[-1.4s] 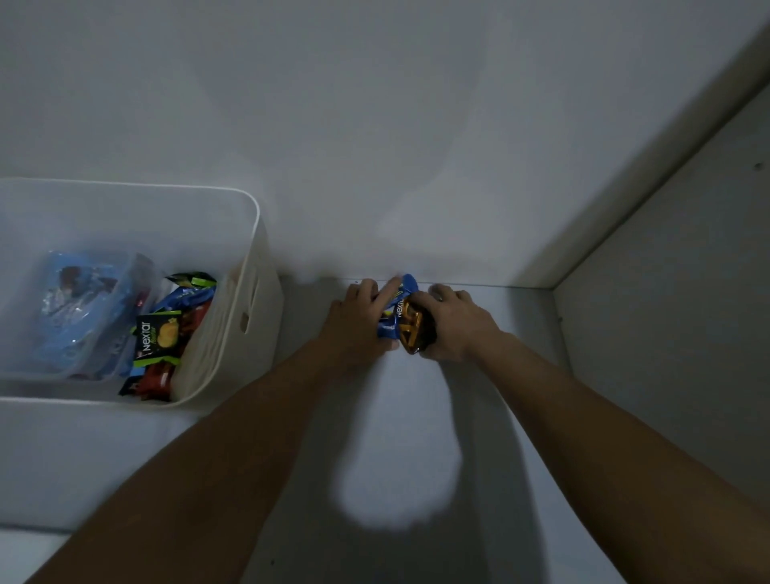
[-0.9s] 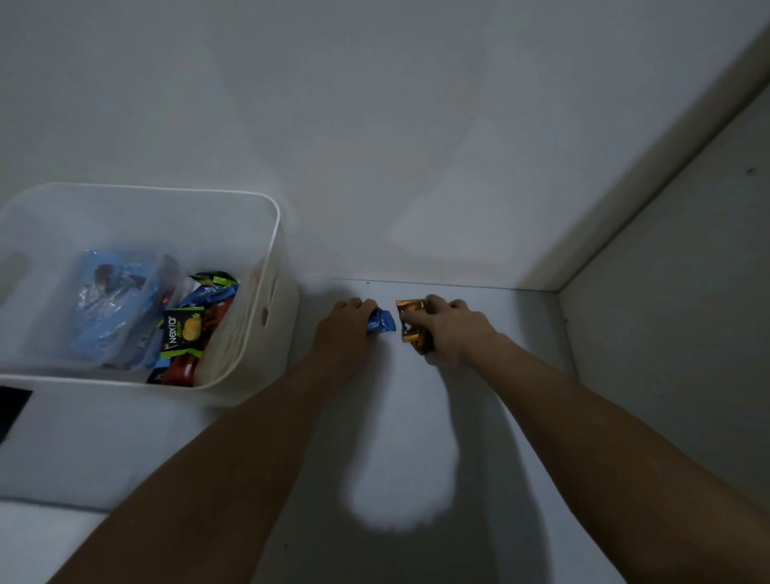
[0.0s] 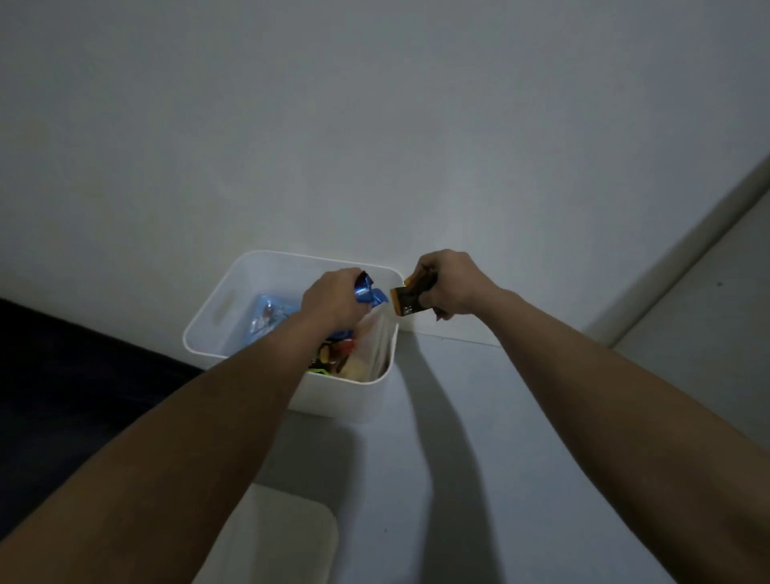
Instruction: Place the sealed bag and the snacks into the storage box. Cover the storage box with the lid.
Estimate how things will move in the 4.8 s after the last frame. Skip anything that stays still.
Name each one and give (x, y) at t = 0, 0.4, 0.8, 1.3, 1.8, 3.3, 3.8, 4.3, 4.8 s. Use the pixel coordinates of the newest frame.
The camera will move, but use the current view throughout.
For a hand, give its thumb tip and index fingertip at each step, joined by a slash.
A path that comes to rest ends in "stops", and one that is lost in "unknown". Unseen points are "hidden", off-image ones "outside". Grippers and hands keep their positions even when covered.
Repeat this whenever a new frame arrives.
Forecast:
blue snack packet: (368, 291) (317, 361) hidden hidden hidden hidden hidden hidden hidden
brown and orange snack packets: (415, 296) (337, 331) (313, 343) (313, 343) (313, 343) hidden hidden hidden hidden
white plastic box lid: (272, 542) (272, 542) (272, 542) (272, 542) (263, 523) (338, 305) (342, 317) stops
left hand: (374, 302)/(365, 286) (308, 343)/(296, 297) (270, 323)/(267, 317) (215, 415)/(201, 423) (119, 568)/(95, 539) (211, 301)/(207, 298) (212, 299)/(206, 287) (243, 300)/(234, 277) (286, 313)/(277, 285)
right hand: (424, 301)/(417, 286) (328, 319)/(331, 291) (327, 323)/(332, 312) (299, 432)/(309, 428) outside (385, 309)/(382, 310) (385, 308)/(389, 306) (355, 321)/(372, 302) (321, 319)/(350, 295)

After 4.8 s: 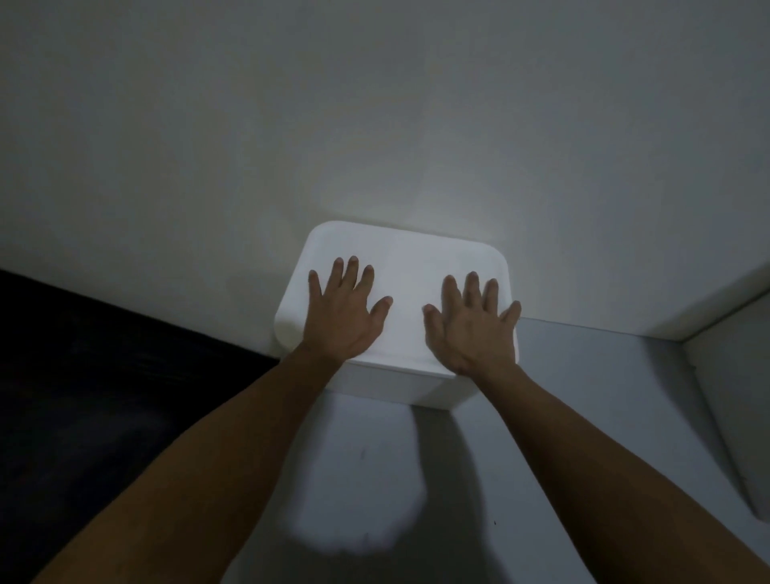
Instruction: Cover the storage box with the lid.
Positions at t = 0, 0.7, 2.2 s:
left hand: (387, 299)/(367, 267) (367, 301)/(364, 273) (382, 372)/(389, 283)
right hand: (430, 307)/(452, 278) (432, 312)/(453, 300) (430, 381)/(443, 305)

